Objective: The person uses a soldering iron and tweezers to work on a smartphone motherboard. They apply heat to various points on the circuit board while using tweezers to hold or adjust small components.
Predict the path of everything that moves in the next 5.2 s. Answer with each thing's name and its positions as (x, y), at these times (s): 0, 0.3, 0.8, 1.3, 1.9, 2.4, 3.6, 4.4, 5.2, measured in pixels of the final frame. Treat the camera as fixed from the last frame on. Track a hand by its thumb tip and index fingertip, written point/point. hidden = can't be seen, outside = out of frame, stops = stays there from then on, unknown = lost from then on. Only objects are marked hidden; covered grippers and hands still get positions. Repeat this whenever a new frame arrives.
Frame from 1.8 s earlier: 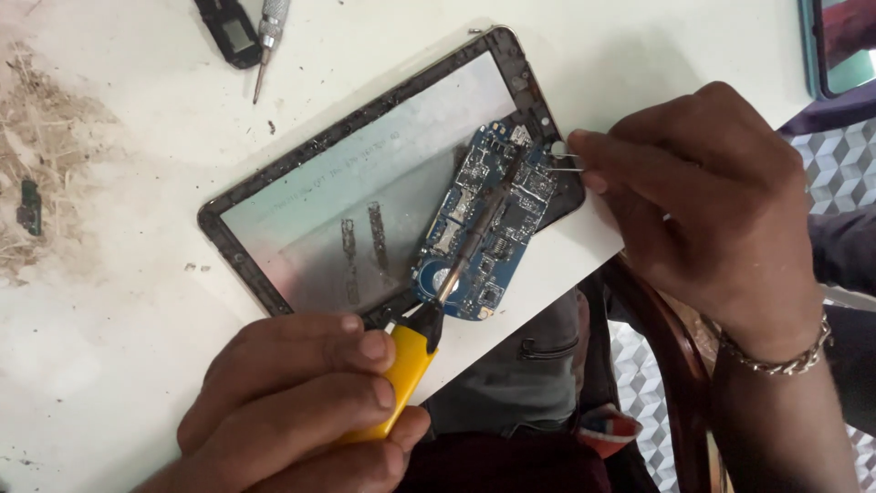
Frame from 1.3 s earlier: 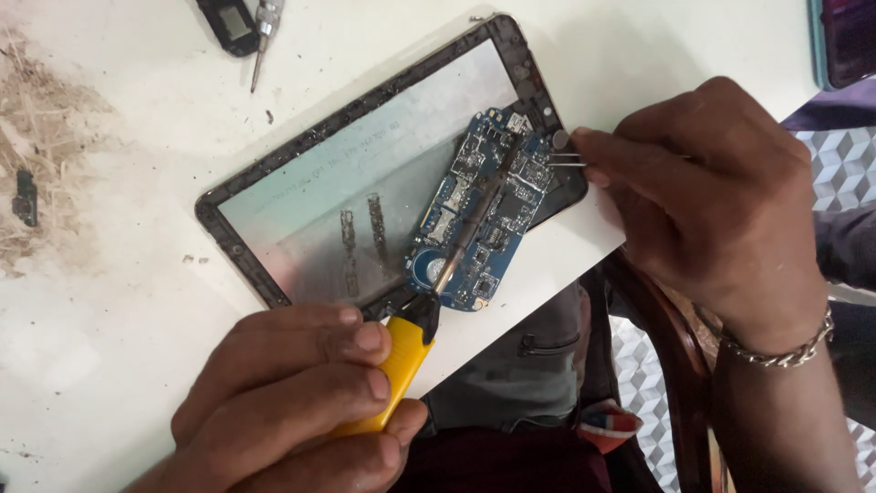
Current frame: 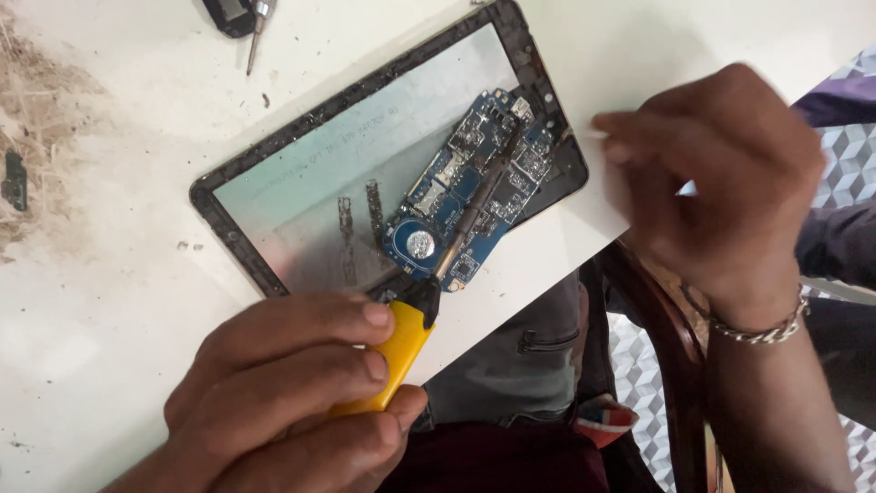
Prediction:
yellow soldering iron: (398, 334) (397, 328) (373, 312) (356, 283) (349, 283) (356, 279) (321, 255) (307, 260) (326, 266)
long metal tweezers: (602, 134) (600, 120) (592, 153) (589, 158) (595, 162) (594, 158) (628, 157) (596, 157) (598, 164)
blue circuit board: (469, 189) (469, 189) (479, 195) (475, 193) (483, 195) (475, 189) (473, 200) (474, 212) (468, 198)
left hand: (436, 397)/(391, 428) (438, 396)/(401, 400) (396, 346)/(343, 351) (347, 302)/(289, 293) (338, 294)/(267, 275) (346, 289)/(289, 274) (297, 270)/(236, 278) (272, 262)/(226, 265) (305, 279)/(248, 285)
right hand: (648, 126)/(617, 135) (630, 120)/(616, 116) (610, 152)/(605, 140) (613, 158)/(606, 139) (609, 161)/(610, 145) (608, 153)/(605, 139) (597, 163)/(615, 124) (606, 160)/(605, 131) (605, 150)/(605, 145)

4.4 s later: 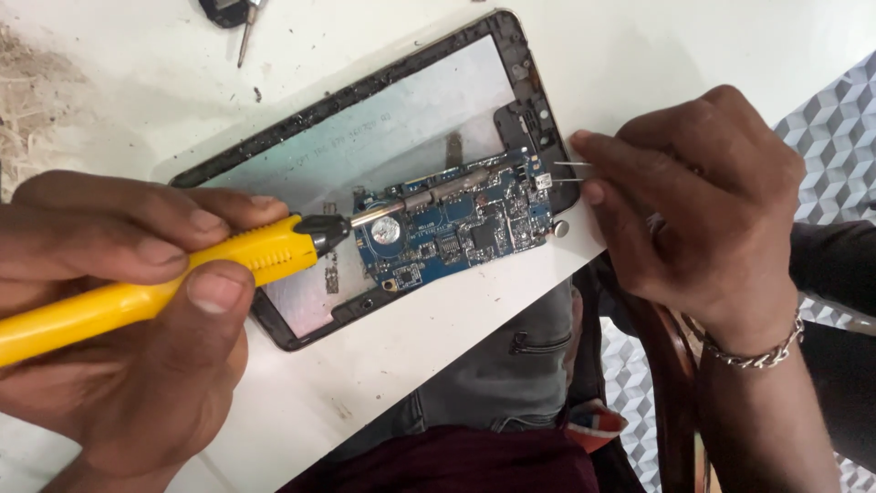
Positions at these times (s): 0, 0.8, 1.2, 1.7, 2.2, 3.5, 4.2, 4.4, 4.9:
yellow soldering iron: (260, 255) (279, 263) (244, 258) (238, 262) (241, 240) (249, 236) (256, 227) (248, 222) (222, 217)
long metal tweezers: (583, 173) (585, 181) (579, 177) (579, 167) (582, 173) (581, 170) (586, 170) (572, 176) (602, 173)
blue circuit board: (454, 222) (457, 209) (454, 203) (455, 201) (454, 177) (455, 144) (458, 149) (441, 159) (438, 162)
left hand: (220, 253)/(173, 253) (254, 274)/(193, 276) (191, 300)/(163, 263) (128, 332)/(155, 268) (132, 265)/(141, 238) (171, 259)/(160, 256) (192, 247)/(155, 254) (188, 231)/(146, 238) (166, 223)/(121, 209)
right hand: (594, 177)/(592, 146) (593, 167)/(592, 161) (593, 167)/(596, 170) (592, 172)/(599, 159) (598, 169)/(596, 160) (600, 165)/(602, 168) (606, 167)/(608, 168) (584, 166)/(583, 161) (639, 187)/(618, 164)

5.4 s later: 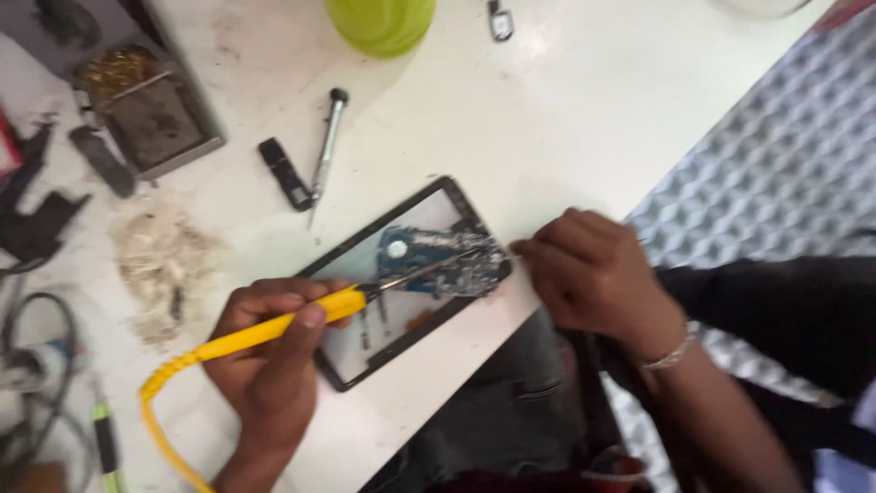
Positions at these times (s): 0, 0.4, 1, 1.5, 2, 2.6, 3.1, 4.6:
yellow soldering iron: (333, 307) (324, 301) (319, 297) (313, 300) (320, 290) (324, 290) (307, 293) (298, 289)
blue circuit board: (439, 262) (433, 259) (435, 255) (431, 251) (432, 240) (432, 251) stops
left hand: (304, 314)/(287, 302) (295, 301)/(277, 289) (299, 300)/(283, 296) (289, 299)/(275, 301) (298, 287)/(282, 288) (303, 283)/(286, 279) (280, 292)/(269, 293) (256, 284)/(264, 286)
right hand: (542, 264)/(521, 249) (535, 252)/(514, 240) (533, 246)/(519, 242) (543, 241)/(531, 238) (528, 236)/(521, 233) (524, 241)/(515, 236) (528, 240)/(523, 239) (522, 240)/(518, 231)

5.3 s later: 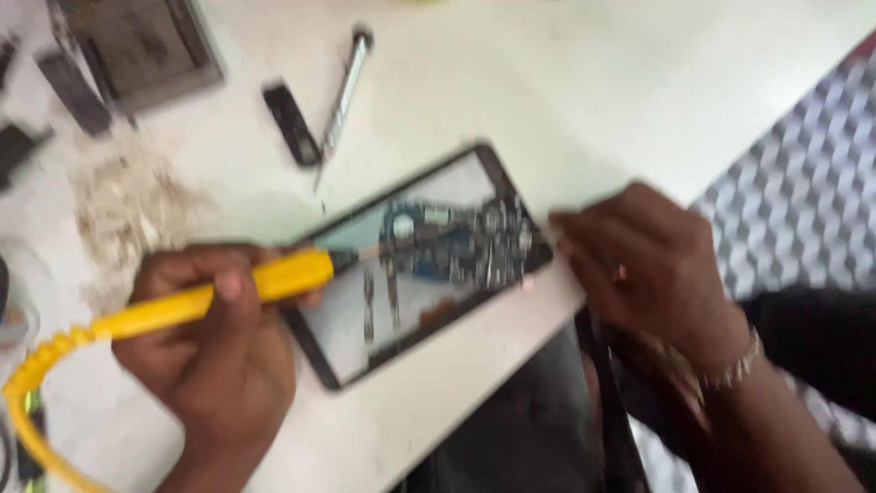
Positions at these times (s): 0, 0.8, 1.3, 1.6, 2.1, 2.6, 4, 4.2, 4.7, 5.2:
yellow soldering iron: (287, 277) (297, 279) (310, 290) (310, 289) (321, 291) stops
long metal tweezers: (554, 230) (551, 235) (552, 238) (554, 241) (550, 242) (552, 242) (535, 243) (534, 243) (537, 244) (542, 214)
blue circuit board: (454, 242) (452, 246) (453, 243) (451, 245) (453, 245) (456, 242) (452, 222) (450, 222) (453, 224) (456, 215)
left hand: (234, 284)/(243, 283) (253, 276)/(255, 279) (276, 284)/(264, 285) (274, 278)/(261, 283) (287, 282)/(277, 281) stops
right hand: (568, 244)/(562, 222) (563, 240)/(556, 226) (567, 237)/(559, 228) (567, 239)/(560, 232) (562, 242)/(555, 233) (563, 241)/(556, 232) (565, 258)/(552, 247) (558, 247)/(548, 245) (555, 244)/(547, 245) (543, 226)/(547, 203)

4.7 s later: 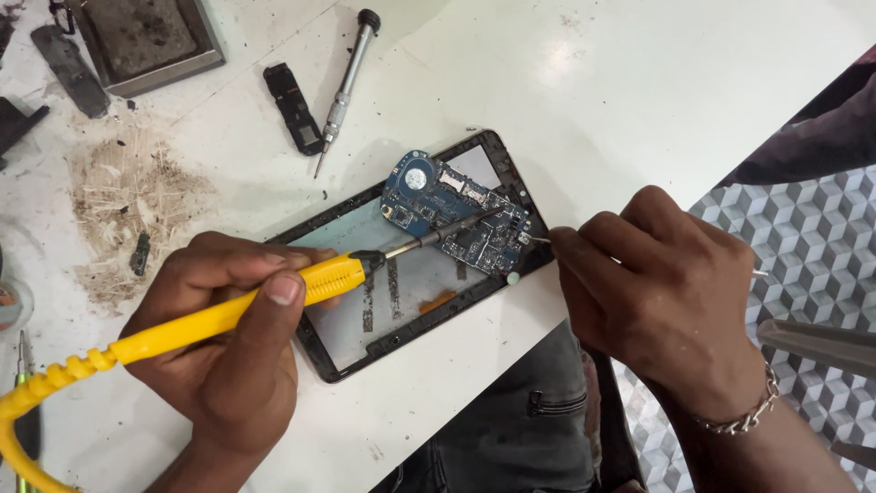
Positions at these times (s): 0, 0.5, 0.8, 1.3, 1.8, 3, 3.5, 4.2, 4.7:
yellow soldering iron: (322, 281) (317, 286) (310, 294) (306, 296) (304, 294) (301, 287) (299, 289) (311, 288) (307, 285)
long metal tweezers: (549, 240) (556, 207) (557, 206) (555, 205) (546, 203) (647, 188) (649, 163) (668, 174) (642, 178)
left hand: (284, 276)/(273, 280) (281, 274)/(273, 280) (270, 276)/(256, 281) (261, 276)/(246, 278) (258, 276)/(249, 276) (256, 271)/(257, 268) (253, 271)/(250, 267) (268, 271)/(264, 267) (260, 267)/(259, 264)
right hand: (569, 240)/(560, 242) (557, 220)/(562, 195) (569, 218)/(563, 197) (578, 214)/(564, 204) (572, 197)/(596, 225) (569, 189)/(602, 219) (552, 175)/(576, 195) (588, 192)/(608, 203) (560, 204)/(557, 194)

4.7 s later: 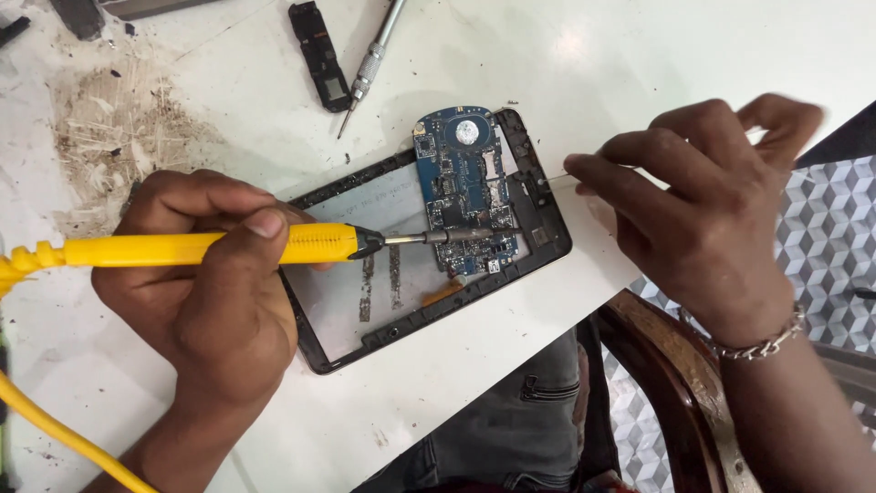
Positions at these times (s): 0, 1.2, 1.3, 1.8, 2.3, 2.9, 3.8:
long metal tweezers: (671, 151) (684, 196) (673, 201) (674, 179) (668, 189) (677, 194) (674, 184)
right hand: (579, 176)/(577, 165) (716, 207)/(718, 184) (665, 216)/(658, 193) (631, 194)/(634, 189) (619, 198)/(626, 199) (612, 200)/(620, 209) (599, 198)/(609, 199)

